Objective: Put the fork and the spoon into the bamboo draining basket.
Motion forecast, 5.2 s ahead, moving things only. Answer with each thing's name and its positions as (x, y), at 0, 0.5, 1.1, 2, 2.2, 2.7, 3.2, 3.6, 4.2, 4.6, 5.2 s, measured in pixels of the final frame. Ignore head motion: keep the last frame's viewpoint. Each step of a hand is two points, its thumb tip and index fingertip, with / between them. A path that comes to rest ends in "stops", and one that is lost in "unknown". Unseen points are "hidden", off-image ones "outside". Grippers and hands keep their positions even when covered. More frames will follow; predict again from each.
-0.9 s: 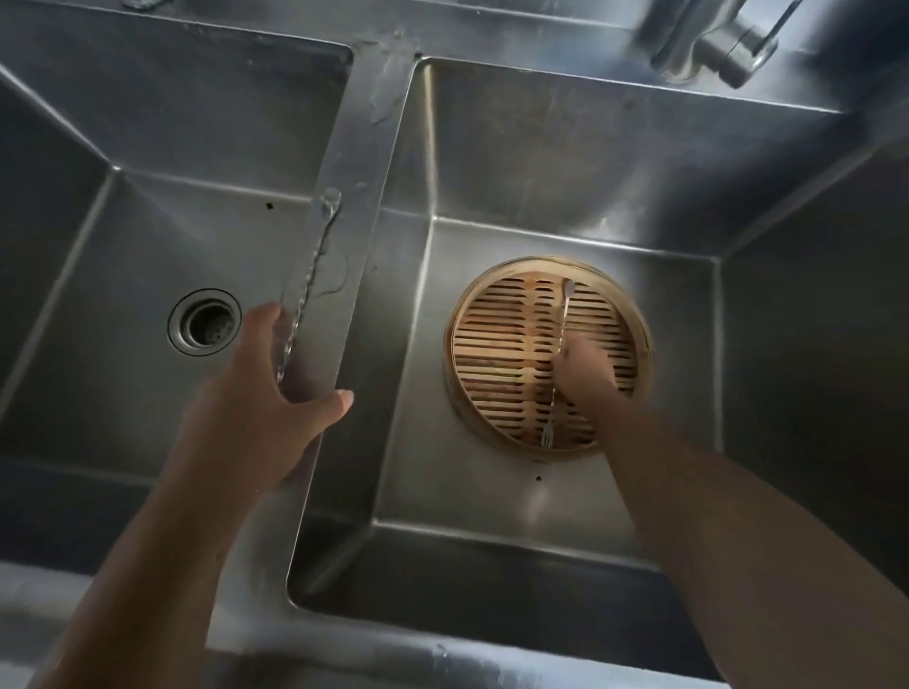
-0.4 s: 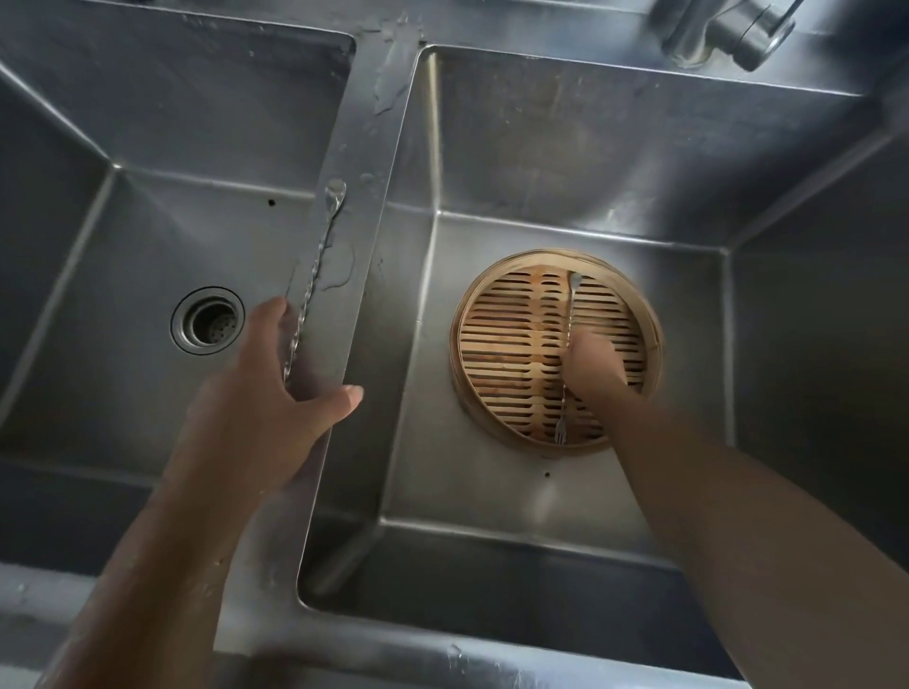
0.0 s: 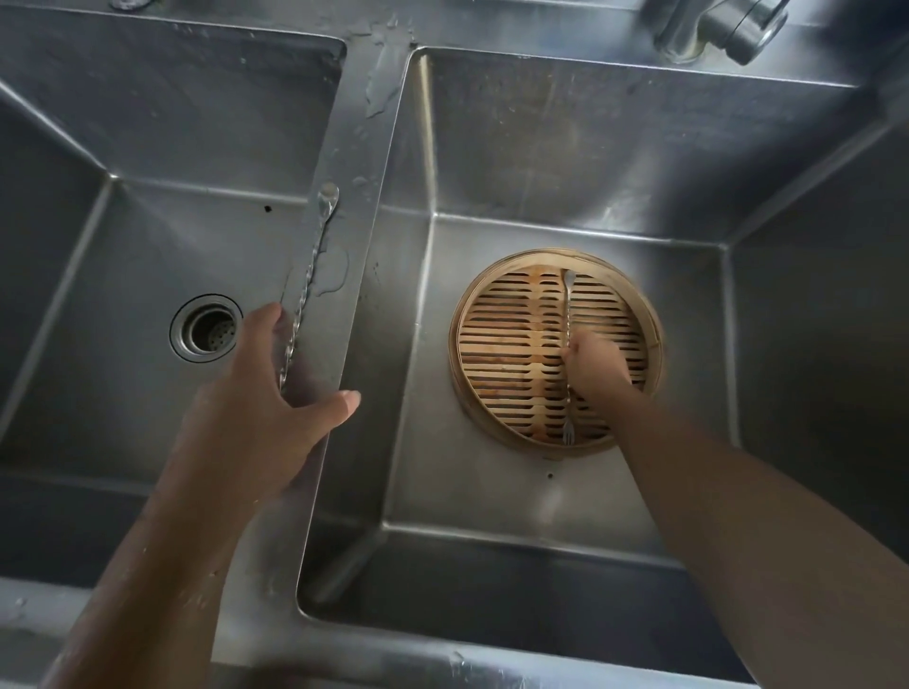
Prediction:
twisted metal bar spoon with fork end: (304, 294) (304, 294) (304, 294) (304, 294) (304, 294) (317, 281) (400, 236) (535, 257) (532, 343) (536, 359) (530, 355)
left hand: (356, 392)/(285, 308) (356, 393)/(288, 311) (356, 391)/(284, 306) (360, 395)/(278, 309) (356, 395)/(274, 312) (340, 393)/(285, 318) (371, 341)/(281, 253) (391, 328)/(327, 227) (372, 299)/(328, 218) stops
right hand: (571, 345)/(567, 351) (568, 345)/(567, 351) (567, 348)/(570, 356) (490, 278)/(494, 294) (371, 287)/(379, 301) (317, 293)/(334, 300) (413, 233)/(412, 248) (555, 240)/(548, 251) (542, 325)/(544, 330) (544, 339)/(543, 345) (536, 332)/(539, 340)

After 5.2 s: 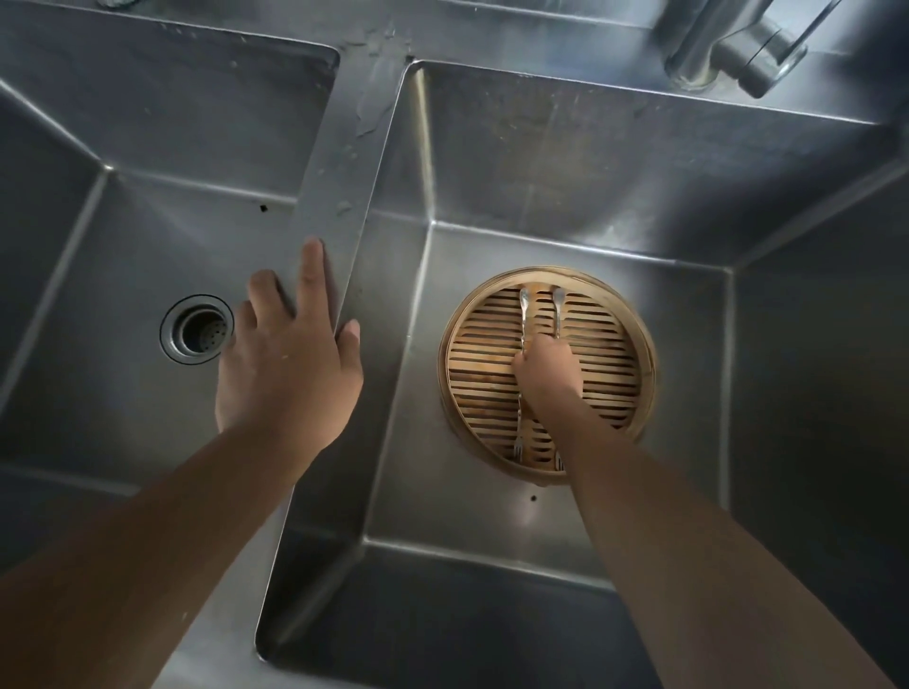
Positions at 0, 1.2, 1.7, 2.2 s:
right hand: (528, 352)/(531, 359) (524, 364)/(519, 373) stops

